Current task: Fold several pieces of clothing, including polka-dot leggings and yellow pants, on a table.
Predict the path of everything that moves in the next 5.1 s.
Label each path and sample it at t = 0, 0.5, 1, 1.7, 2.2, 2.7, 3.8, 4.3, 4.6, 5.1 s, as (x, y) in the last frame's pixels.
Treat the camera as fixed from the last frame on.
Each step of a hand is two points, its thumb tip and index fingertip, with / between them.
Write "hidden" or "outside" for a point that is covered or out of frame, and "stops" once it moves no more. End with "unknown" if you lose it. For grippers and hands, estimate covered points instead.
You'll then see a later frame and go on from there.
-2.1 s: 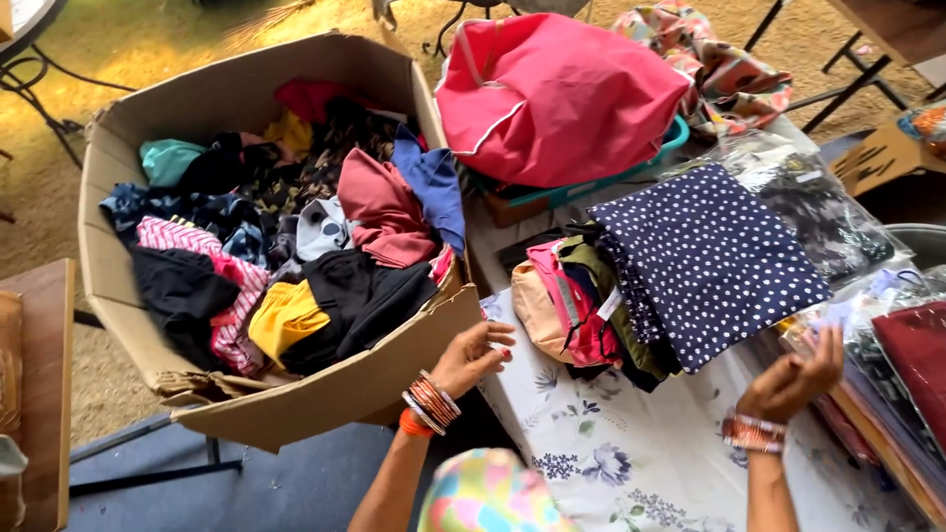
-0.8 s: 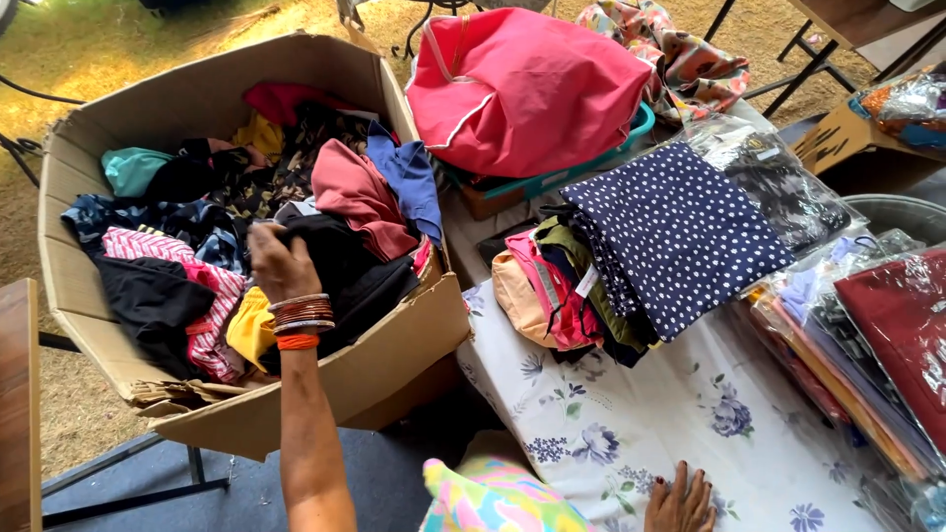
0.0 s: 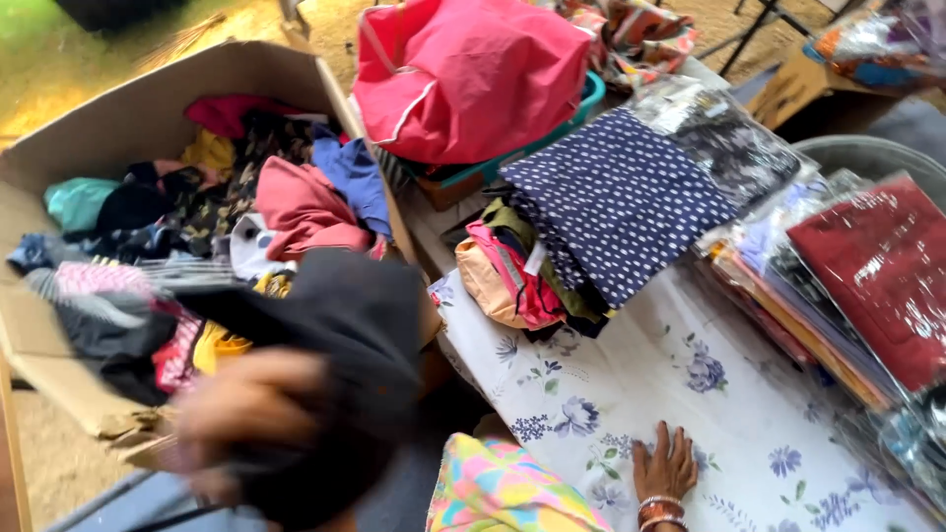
black drawstring pants: (340, 369) (649, 494) outside outside outside outside outside outside (721, 505) (720, 492)
left hand: (311, 422)/(364, 389) (745, 510)/(778, 495) (943, 525)/outside outside outside outside outside outside (639, 377)/(638, 379) (612, 405)/(623, 363)
right hand: (638, 443)/(660, 420) (632, 484)/(644, 448) outside outside outside outside outside outside outside outside

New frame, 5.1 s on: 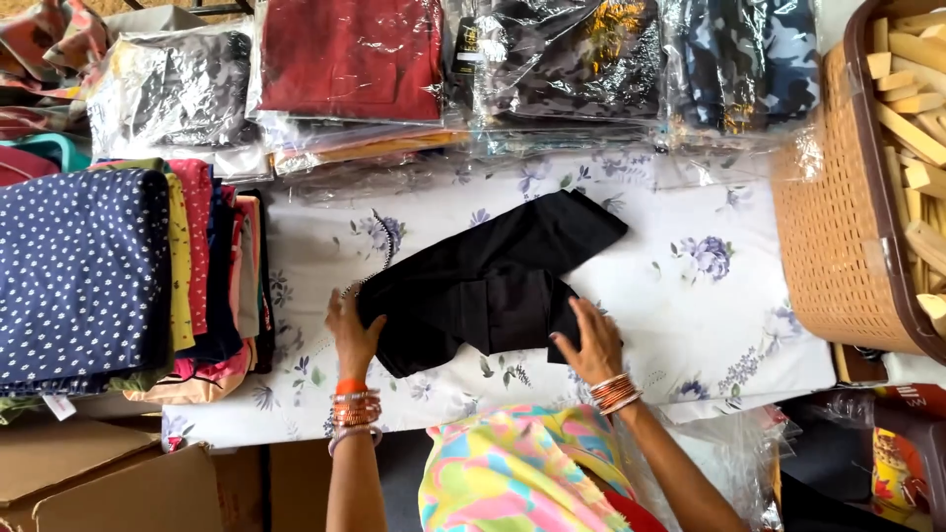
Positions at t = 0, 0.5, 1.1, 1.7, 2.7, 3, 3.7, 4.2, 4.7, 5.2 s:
black drawstring pants: (480, 288) (486, 287) (469, 267) (476, 234) (514, 314) (517, 314) (477, 315) (479, 310) (488, 315) (494, 318)
left hand: (381, 319)/(349, 289) (377, 317)/(376, 294) (365, 262)/(363, 247) (346, 294)/(347, 294) (446, 377)/(429, 351) (438, 386)/(429, 362) (481, 376)/(475, 368) (471, 349)/(472, 313) (471, 297)/(478, 269) (459, 328)/(456, 314)
right hand: (555, 333)/(575, 296) (580, 319)/(568, 287) (589, 216)/(581, 200) (630, 233)/(617, 211) (518, 257)/(514, 252) (544, 280)/(539, 279) (492, 301)/(487, 278) (622, 287)/(643, 255) (637, 278)/(671, 251) (646, 276)/(670, 258)

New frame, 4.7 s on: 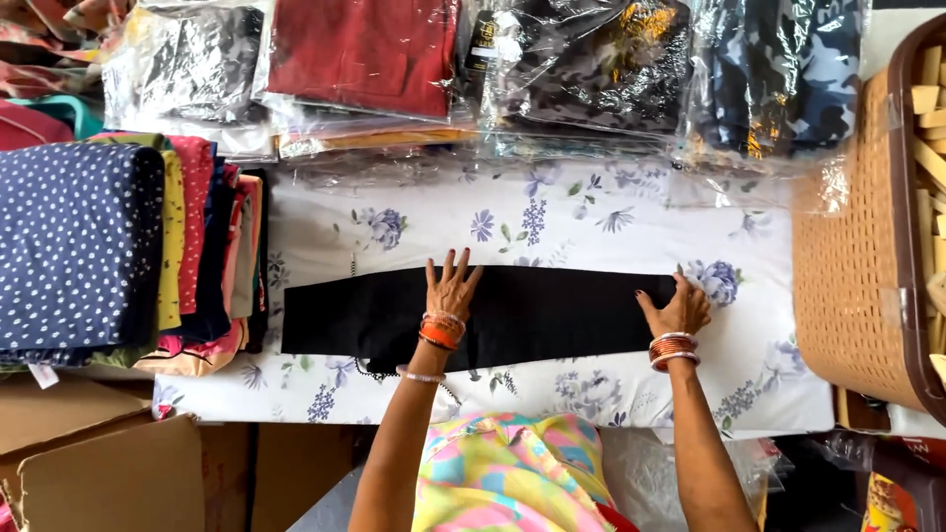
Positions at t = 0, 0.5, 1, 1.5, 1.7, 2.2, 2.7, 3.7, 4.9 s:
left hand: (464, 297)/(474, 270) (448, 327)/(447, 313) (389, 276)/(390, 271) (437, 285)/(441, 262) (476, 364)/(480, 335) (437, 343)/(438, 336) (449, 321)/(456, 317) (404, 327)/(412, 327) (333, 328)/(292, 334)
right hand: (639, 295)/(680, 271) (649, 294)/(676, 279) (599, 302)/(625, 273) (547, 314)/(570, 280) (479, 343)/(476, 307) (476, 361)/(463, 329) (419, 403)/(406, 376) (649, 286)/(679, 258) (654, 287)/(683, 262)

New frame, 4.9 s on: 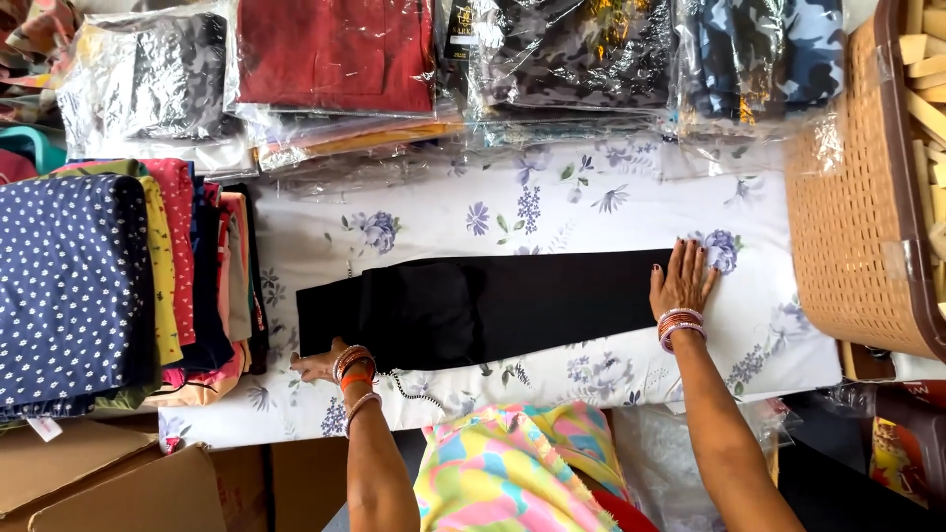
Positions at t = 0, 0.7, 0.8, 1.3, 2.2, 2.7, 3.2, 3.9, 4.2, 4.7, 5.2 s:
black drawstring pants: (476, 307) (520, 312) (519, 312) (514, 310) (517, 305) (515, 309) (510, 304) (517, 303) (515, 301) stops
left hand: (339, 345)/(297, 356) (539, 349)/(544, 326) (512, 328)/(511, 307) (388, 342)/(366, 326) (386, 345)/(367, 323) (495, 337)/(488, 300) (466, 344)/(439, 312) (417, 275)/(405, 248) (435, 273)/(421, 245) (442, 350)/(421, 314) (417, 372)/(415, 336)
right hand: (657, 267)/(683, 239) (643, 274)/(600, 266) (655, 280)/(606, 270) (622, 307)/(644, 291) (659, 284)/(686, 265) (503, 334)/(510, 291) (635, 277)/(653, 248) (635, 264)/(660, 234) (627, 261)/(657, 234) (591, 306)/(606, 272) (635, 291)/(663, 262)

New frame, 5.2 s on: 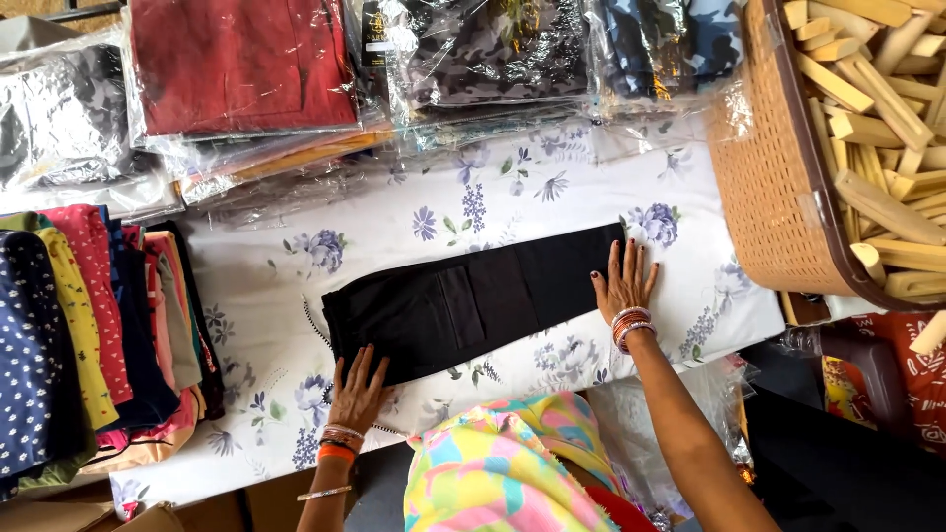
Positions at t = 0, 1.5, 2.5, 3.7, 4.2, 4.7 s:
black drawstring pants: (473, 303) (475, 305) (468, 300) (473, 293) (491, 297) (467, 239)
left hand: (392, 388)/(385, 352) (334, 288)/(332, 288) (370, 320)/(338, 295) (394, 299)/(371, 276) (361, 298)/(356, 285) (310, 270)/(307, 262)
right hand: (594, 272)/(616, 240) (609, 245)/(628, 241) (594, 254)/(614, 221) (602, 250)/(620, 212) (611, 253)/(613, 225) (626, 201)/(631, 188)

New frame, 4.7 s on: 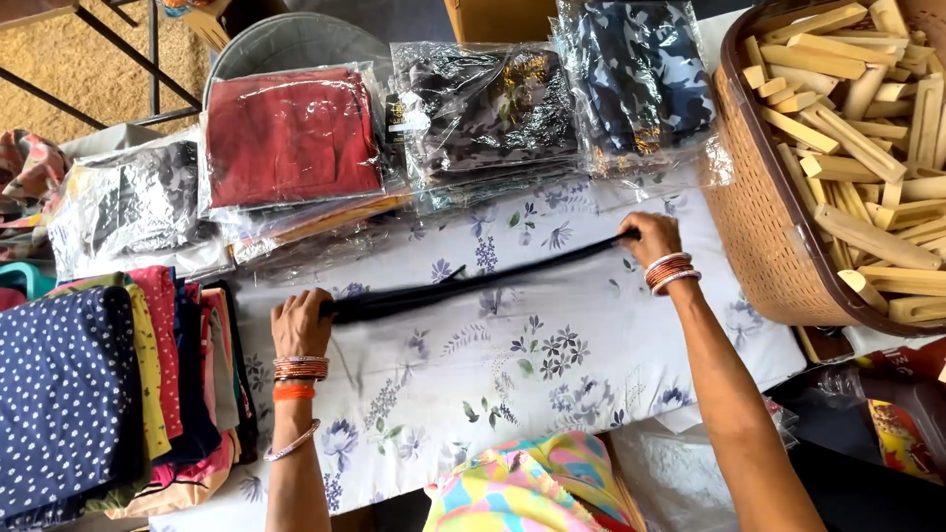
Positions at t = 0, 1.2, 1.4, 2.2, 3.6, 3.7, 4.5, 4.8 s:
black drawstring pants: (473, 282) (482, 340) stops
left hand: (334, 311)/(332, 304) (455, 340)/(444, 311) (449, 361)/(424, 329) (421, 394)/(410, 379) (464, 392)/(461, 359) (464, 391)/(460, 359) (467, 394)/(460, 360) (459, 380)/(453, 358)
right hand: (617, 246)/(620, 234) (489, 355)/(489, 315) (516, 338)/(520, 301) (638, 305)/(644, 303) (530, 344)/(546, 305) (548, 333)/(561, 296) (611, 308)/(631, 303) (594, 306)/(607, 305)

